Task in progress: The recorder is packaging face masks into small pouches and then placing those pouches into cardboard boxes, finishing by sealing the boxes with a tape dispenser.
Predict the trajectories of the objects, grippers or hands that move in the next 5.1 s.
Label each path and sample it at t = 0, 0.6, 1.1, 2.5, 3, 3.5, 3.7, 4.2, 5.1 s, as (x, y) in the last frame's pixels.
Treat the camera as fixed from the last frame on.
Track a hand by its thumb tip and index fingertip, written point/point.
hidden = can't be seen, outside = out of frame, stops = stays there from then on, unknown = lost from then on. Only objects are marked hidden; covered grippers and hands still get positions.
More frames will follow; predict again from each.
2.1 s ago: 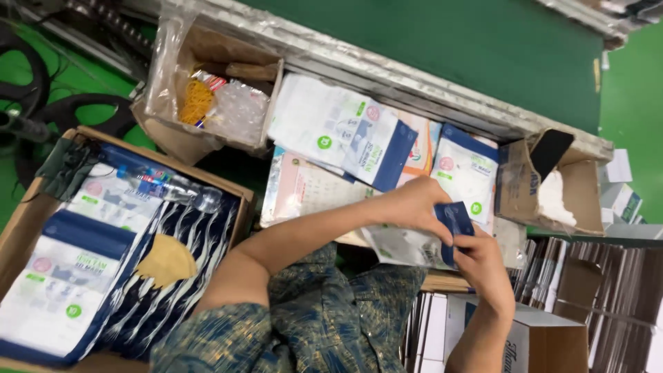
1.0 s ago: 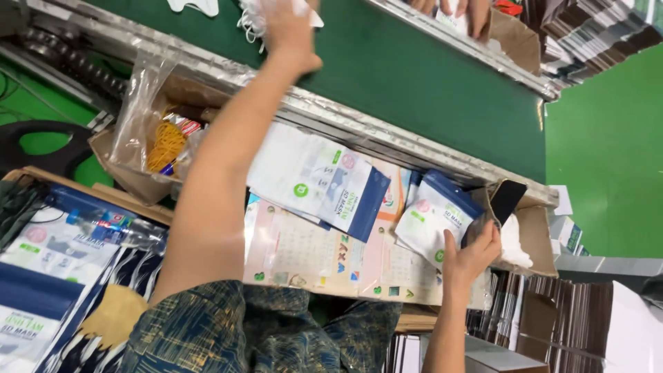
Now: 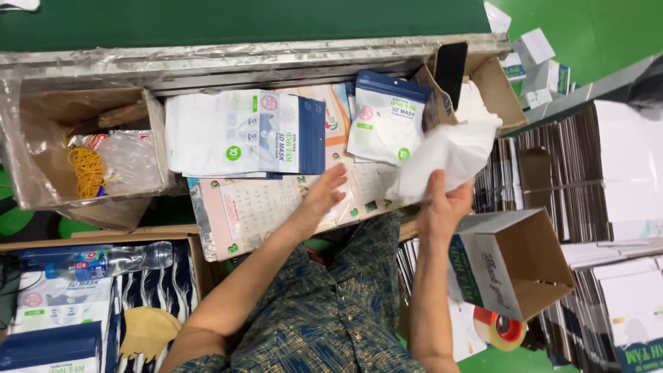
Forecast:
white and blue mask pouch: (259, 133) (259, 133) (259, 133) (346, 156) (365, 182) (370, 193) (373, 198) (375, 185) (378, 114)
bunch of white face masks: (445, 161) (345, 193) (356, 221) (365, 177) hidden hidden hidden hidden hidden
left hand: (335, 186)/(338, 165) (347, 200)/(339, 171) (345, 221)/(354, 217) (370, 163)/(358, 128) (382, 186)/(382, 163) (382, 190)/(383, 177) (385, 192)/(381, 185) (384, 175)/(384, 172) (185, 11)/outside
right hand: (429, 170)/(442, 161) (348, 203)/(355, 174) (342, 213)/(353, 162) (363, 181)/(371, 157) (392, 197)/(389, 182) (393, 199)/(392, 188) (395, 200)/(407, 187) (396, 177)/(404, 176) (379, 131)/(392, 110)

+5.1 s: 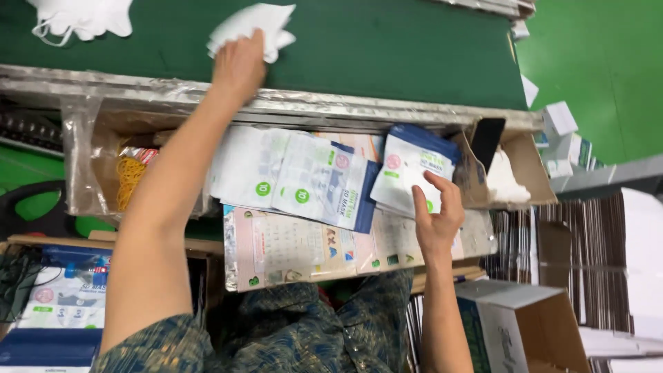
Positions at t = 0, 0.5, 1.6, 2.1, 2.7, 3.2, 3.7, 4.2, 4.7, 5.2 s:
white and blue mask pouch: (323, 181) (323, 181) (323, 181) (315, 188) (338, 205) (377, 250) (370, 261) (393, 248) (412, 181) (414, 176)
bunch of white face masks: (252, 31) (515, 356) (390, 270) (447, 260) (399, 218) hidden hidden hidden hidden hidden
bunch of white face masks: hidden hidden hidden hidden hidden hidden (210, 68) (210, 68) (177, 32) (319, 133)
left hand: (256, 57)/(254, 37) (342, 219)/(350, 206) (365, 277)/(384, 258) (359, 207)/(358, 192) (355, 220)/(352, 219) (391, 262)/(400, 230) (391, 272)/(383, 251) (409, 231)/(407, 224) (256, 64)/outside (299, 137)/(281, 120)
right hand: (415, 191)/(431, 174) (439, 262)/(451, 228) (366, 260)/(383, 217) (418, 254)/(431, 240) (373, 224)/(385, 206) (392, 259)/(394, 259) (401, 272)/(399, 262) (418, 248)/(441, 232) (420, 187)/(461, 165) (385, 213)/(419, 175)

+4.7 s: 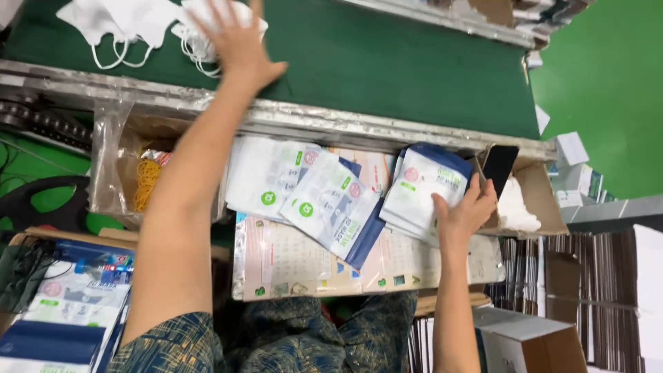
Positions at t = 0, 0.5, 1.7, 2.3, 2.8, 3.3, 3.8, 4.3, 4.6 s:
bunch of white face masks: (215, 29) (339, 134) (348, 230) stops
single white face mask: hidden hidden (414, 264) (377, 266) (398, 275) (414, 284) (416, 297) (417, 293) (424, 287)
left hand: (284, 66)/outside (319, 137)/(302, 121) (355, 277)/(350, 218) (382, 281)/(370, 280) (402, 310)/(374, 298) (393, 283)/(398, 263) (388, 293)/(391, 264) (385, 284)/(384, 257) (384, 274)/(386, 244)
right hand: (435, 196)/(477, 177) (399, 217)/(436, 181) (432, 275)/(436, 264) (434, 293)/(471, 279) (400, 292)/(424, 259) (406, 297)/(448, 257) (414, 314)/(450, 271) (411, 312)/(451, 277) (422, 308)/(454, 271)

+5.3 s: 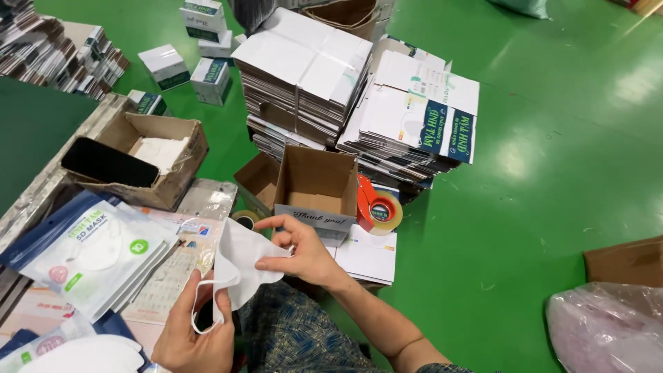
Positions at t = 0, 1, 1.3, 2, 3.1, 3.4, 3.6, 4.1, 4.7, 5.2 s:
bunch of white face masks: (88, 358) (88, 358) (88, 358) (88, 358) (135, 351) (126, 344) (167, 267) (138, 313) (195, 298) (207, 295)
single white face mask: (240, 264) (185, 280) (194, 270) (199, 283) hidden hidden hidden hidden hidden hidden
left hand: (223, 287)/(195, 270) (169, 301)/(132, 292) (164, 296)/(117, 297) (202, 317)/(116, 315) (171, 358)/(156, 348) (179, 370)/(164, 364) (173, 363)/(170, 344) (183, 318)/(167, 304) (202, 297)/(125, 300) (179, 310)/(137, 309)
right hand: (262, 266)/(259, 228) (206, 270)/(195, 240) (219, 262)/(211, 233) (199, 267)/(196, 245) (130, 330)/(100, 296) (131, 310)/(113, 292) (147, 274)/(131, 253) (170, 286)/(154, 227) (201, 283)/(182, 265) (215, 265)/(197, 249)

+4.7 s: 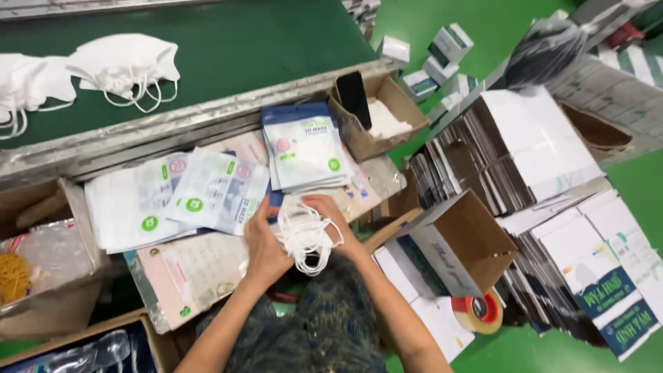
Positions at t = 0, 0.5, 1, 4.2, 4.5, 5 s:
white and blue mask pouch: (220, 191) (220, 191) (220, 191) (197, 182) (233, 194) (279, 210)
bunch of white face masks: (305, 230) (304, 233) (295, 229) (277, 198) (288, 200) (302, 209)
left hand: (305, 233)/(266, 191) (277, 225)/(259, 201) (286, 246)/(283, 208) (209, 159)/(216, 148) (252, 174)/(260, 170) unknown
right hand: (307, 221)/(306, 198) (315, 215)/(316, 194) (288, 234)/(286, 195) (281, 208)/(291, 187) (278, 238)/(285, 214) (306, 214)/(316, 198)

